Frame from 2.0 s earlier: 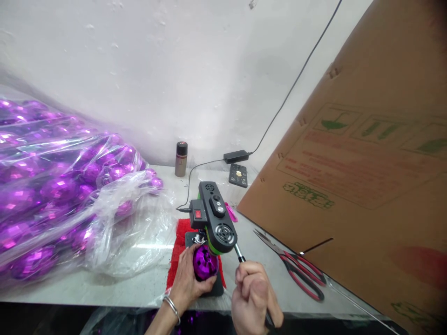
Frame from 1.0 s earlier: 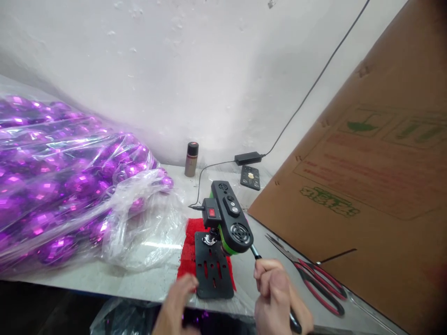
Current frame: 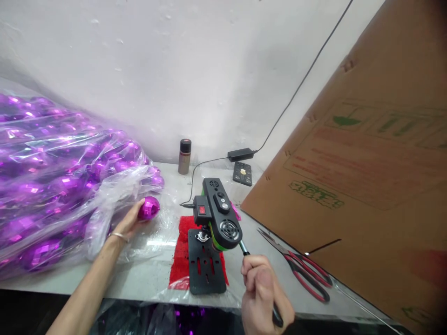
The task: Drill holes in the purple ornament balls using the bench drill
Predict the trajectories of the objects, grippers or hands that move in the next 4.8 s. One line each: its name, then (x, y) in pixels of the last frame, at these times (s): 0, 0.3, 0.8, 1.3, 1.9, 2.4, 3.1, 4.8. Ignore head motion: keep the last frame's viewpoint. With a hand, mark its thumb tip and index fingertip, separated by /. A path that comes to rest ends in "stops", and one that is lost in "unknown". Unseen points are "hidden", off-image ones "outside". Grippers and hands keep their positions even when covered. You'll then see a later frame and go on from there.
purple faceted ornament ball: (149, 208) (172, 240) (195, 255) (202, 257) (207, 261) (210, 263) (208, 261) hidden
bench drill lever with black grip: (261, 285) (269, 275) (266, 277) (266, 277) (266, 281) (261, 283) (259, 284) (261, 279)
left hand: (145, 198)/(150, 203) (169, 232)/(173, 232) (201, 261)/(187, 238) (207, 266)/(194, 239) (213, 270)/(202, 243) (213, 270)/(203, 244) (213, 268)/(203, 243) (190, 298)/(194, 285)
right hand: (261, 269)/(249, 298) (265, 252)/(256, 290) (263, 257)/(256, 293) (262, 260)/(253, 292) (259, 263)/(251, 292) (262, 274)/(245, 296) (258, 274)/(245, 298) (259, 264)/(248, 292)

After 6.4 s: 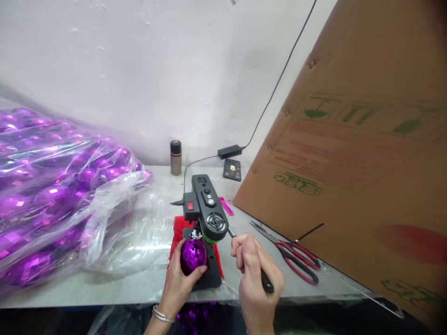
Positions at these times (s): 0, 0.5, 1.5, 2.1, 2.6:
purple faceted ornament ball: (193, 256) (200, 258) (204, 258) stops
bench drill lever with black grip: (250, 261) (250, 263) (247, 272) stops
left hand: (200, 262)/(184, 240) (208, 270)/(196, 242) (211, 268)/(198, 240) stops
right hand: (247, 238)/(240, 273) (247, 243)/(240, 278) (243, 261)/(235, 286) (246, 262)/(235, 287) (247, 261)/(233, 284)

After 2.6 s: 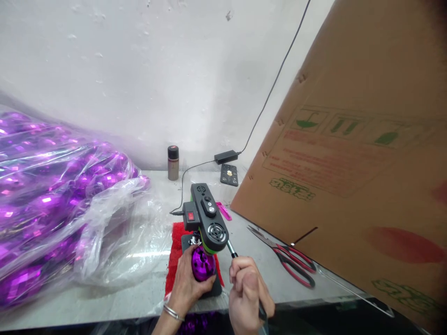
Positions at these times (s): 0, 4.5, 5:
purple faceted ornament ball: hidden (163, 276) (173, 296)
clear plastic bag of purple balls: (61, 207) hidden (78, 228)
right hand: (248, 270)/(234, 294) (145, 311)/(142, 284) unknown

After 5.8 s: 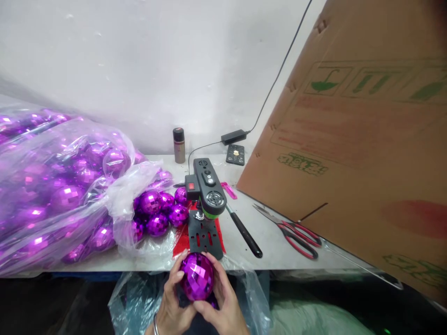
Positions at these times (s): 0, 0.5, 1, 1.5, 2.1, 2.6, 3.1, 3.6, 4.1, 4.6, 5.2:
purple faceted ornament ball: (196, 276) (190, 268) (184, 247) (193, 231) (200, 230) (196, 229) (194, 227) (197, 228) (207, 235) stops
bench drill lever with black grip: (244, 232) (244, 232) (244, 232) (246, 232) (246, 234) (247, 230) (245, 230) (245, 231) (247, 231) (245, 237) (244, 242)
left hand: (197, 294)/(183, 275) (188, 271)/(180, 251) (181, 243)/(184, 235) (196, 231)/(182, 225) (207, 236)/(189, 219) (198, 232)/(190, 217) (193, 229)/(190, 214) (199, 234)/(189, 215) (211, 244)/(200, 221) stops
right hand: (197, 303)/(201, 257) (198, 296)/(202, 257) (220, 255)/(219, 244) (236, 235)/(232, 217) (239, 236)/(229, 223) (239, 228)/(230, 219) (239, 228)/(229, 220) (239, 229)/(229, 221) (238, 227)/(229, 221) (242, 233)/(228, 243) (243, 240)/(232, 256)

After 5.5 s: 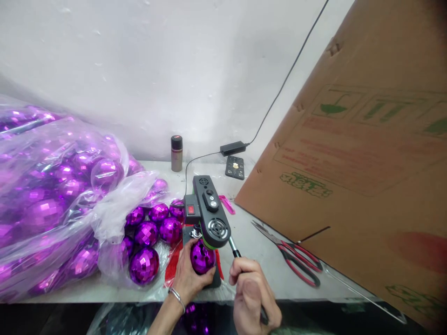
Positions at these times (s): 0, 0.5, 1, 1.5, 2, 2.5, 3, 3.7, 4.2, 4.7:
purple faceted ornament ball: (203, 257) (203, 255) (202, 254) (206, 322) hidden hidden hidden hidden hidden hidden
purple faceted ornament ball: (144, 266) (144, 266) (144, 266) (144, 266) (148, 261) (184, 257) (199, 260) (202, 256) stops
bench drill lever with black grip: (248, 280) (246, 279) (243, 277) (252, 274) (249, 273) (255, 271) (253, 273) (251, 277) (249, 279) (247, 279)
left hand: (210, 266)/(197, 240) (210, 265)/(196, 240) (210, 264)/(196, 239) (206, 330)/(194, 297) (151, 270)/(155, 240) (180, 250)/(177, 238) (200, 270)/(187, 245) (207, 267)/(194, 240) stops
right hand: (244, 278)/(232, 295) (245, 276)/(231, 294) (245, 278)/(231, 298) (245, 261)/(236, 286) (245, 262)/(236, 287) (249, 250)/(241, 285) (247, 259)/(237, 283) (246, 268)/(234, 290) (246, 276)/(234, 297) (246, 275)/(233, 295)

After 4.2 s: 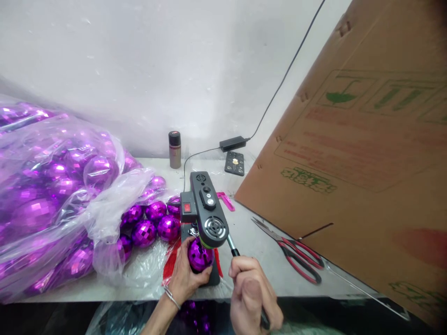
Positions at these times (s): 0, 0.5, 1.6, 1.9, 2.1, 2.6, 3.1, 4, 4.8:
purple faceted ornament ball: (200, 255) (200, 255) (193, 272) hidden hidden hidden hidden hidden hidden
purple faceted ornament ball: (168, 229) (168, 229) (168, 229) (168, 229) (169, 228) (176, 237) (194, 254) (201, 255) (202, 254)
bench drill lever with black grip: (247, 280) (245, 279) (251, 273) (249, 275) (250, 276) (251, 271) (252, 273) (249, 278) (247, 278)
left hand: (207, 264)/(194, 238) (207, 264)/(195, 237) (202, 283)/(184, 251) unknown
right hand: (244, 276)/(232, 298) (245, 275)/(231, 296) (249, 253)/(241, 291) (247, 257)/(238, 291) (247, 257)/(237, 292) (247, 250)/(236, 283) (246, 256)/(236, 286) (244, 268)/(233, 293) (245, 276)/(231, 295)

